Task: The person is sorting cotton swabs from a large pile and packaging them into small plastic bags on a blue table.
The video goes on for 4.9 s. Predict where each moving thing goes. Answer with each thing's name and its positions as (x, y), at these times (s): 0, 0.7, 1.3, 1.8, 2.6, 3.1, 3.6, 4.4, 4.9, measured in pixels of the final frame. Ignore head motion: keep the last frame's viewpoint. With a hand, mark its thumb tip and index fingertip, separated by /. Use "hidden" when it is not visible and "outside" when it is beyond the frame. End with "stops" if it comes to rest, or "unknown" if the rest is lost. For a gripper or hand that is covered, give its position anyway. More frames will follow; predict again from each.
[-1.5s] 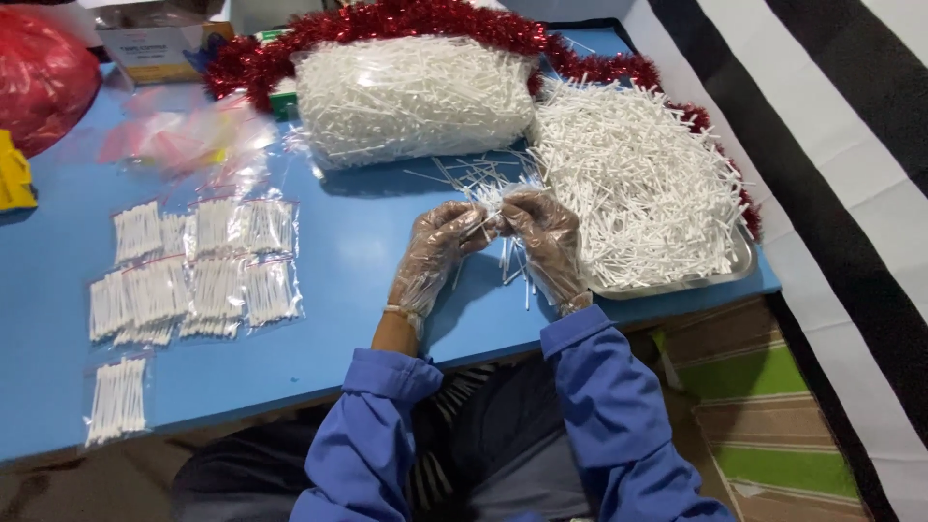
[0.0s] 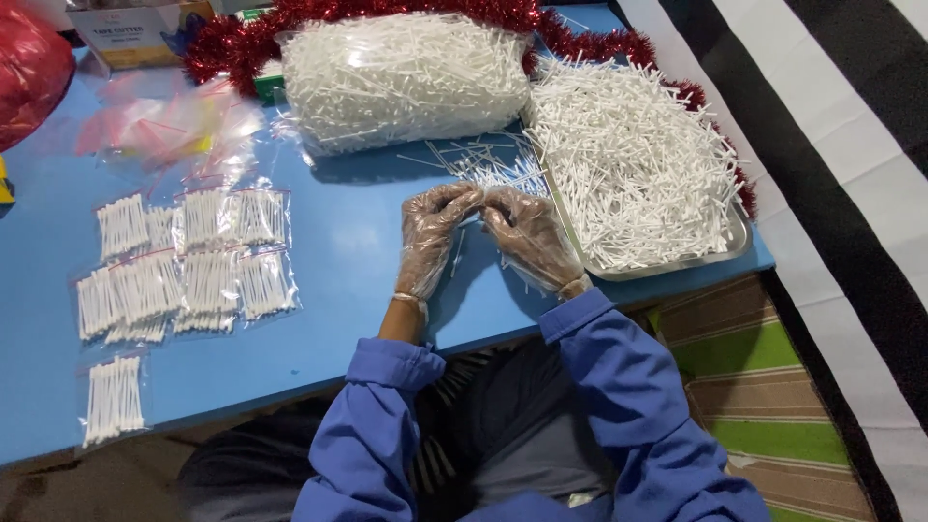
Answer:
right hand: (481, 207)/(475, 206) (504, 217)/(511, 197) (517, 171)/(520, 169) (493, 174)/(497, 171) (515, 176)/(509, 167) (502, 191)/(507, 198) (487, 214)/(493, 224) (505, 200)/(477, 181) (519, 170)/(511, 134)

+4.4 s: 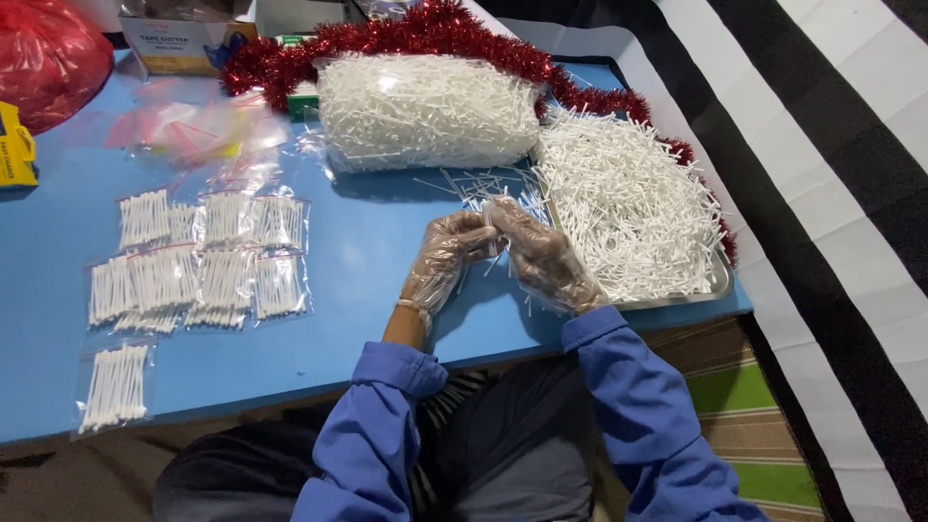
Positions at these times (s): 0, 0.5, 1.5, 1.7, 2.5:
left hand: (504, 227)/(498, 223) (506, 232)/(499, 224) (492, 215)/(487, 216) (486, 211)/(481, 212) (501, 219)/(499, 217)
right hand: (511, 233)/(487, 214) (526, 207)/(523, 174) (525, 241)/(527, 245) (528, 229)/(527, 233) (534, 205)/(531, 200)

